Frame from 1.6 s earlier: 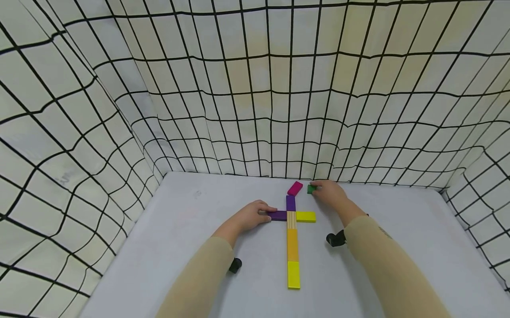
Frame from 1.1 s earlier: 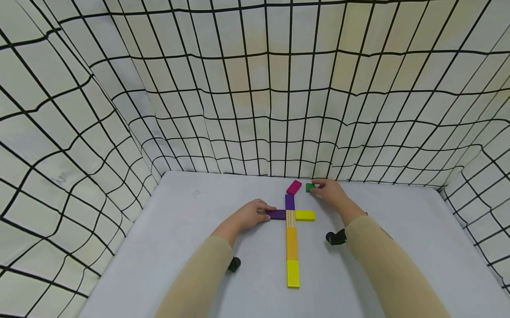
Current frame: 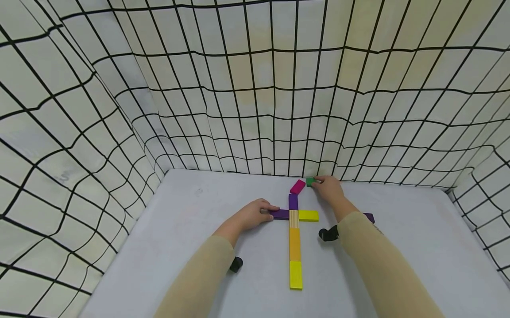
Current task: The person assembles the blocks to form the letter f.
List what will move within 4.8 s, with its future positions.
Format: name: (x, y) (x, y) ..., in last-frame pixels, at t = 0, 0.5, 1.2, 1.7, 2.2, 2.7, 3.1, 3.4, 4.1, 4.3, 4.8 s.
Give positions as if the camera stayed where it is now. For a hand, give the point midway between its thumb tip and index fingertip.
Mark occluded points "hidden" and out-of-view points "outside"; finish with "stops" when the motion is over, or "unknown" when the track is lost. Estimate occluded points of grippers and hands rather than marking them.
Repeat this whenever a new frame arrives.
small yellow block: hidden hidden (349, 208) (349, 208) (349, 208) (349, 208) (349, 208) (349, 208) (348, 207) (347, 207) (339, 197)
right hand: (303, 180) (302, 179) (302, 179) (305, 179) (316, 182) (336, 194) (340, 200) (340, 204) (335, 206) (333, 207) (326, 196)

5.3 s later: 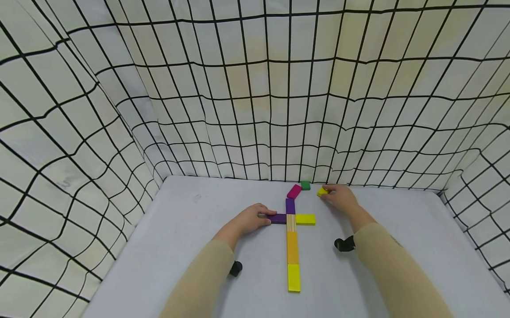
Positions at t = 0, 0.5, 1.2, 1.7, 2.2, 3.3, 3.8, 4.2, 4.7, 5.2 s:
right hand: (312, 191) (309, 190) (309, 190) (308, 187) (308, 187) (316, 185) (337, 193) (354, 204) (352, 216) (351, 221)

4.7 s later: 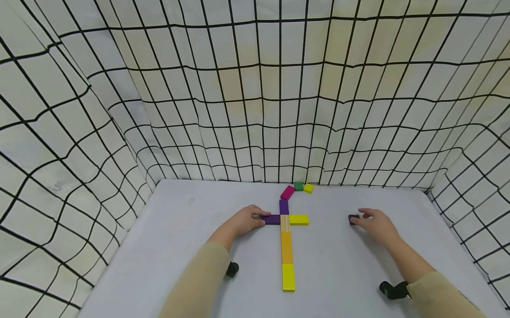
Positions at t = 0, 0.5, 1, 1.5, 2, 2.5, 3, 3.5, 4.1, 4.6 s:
small dark purple block: (354, 219) (354, 218) (353, 215) (350, 211) (338, 207) (326, 199) (319, 194) stops
right hand: (344, 215) (343, 220) (343, 217) (341, 212) (329, 207) (316, 200) (310, 195) stops

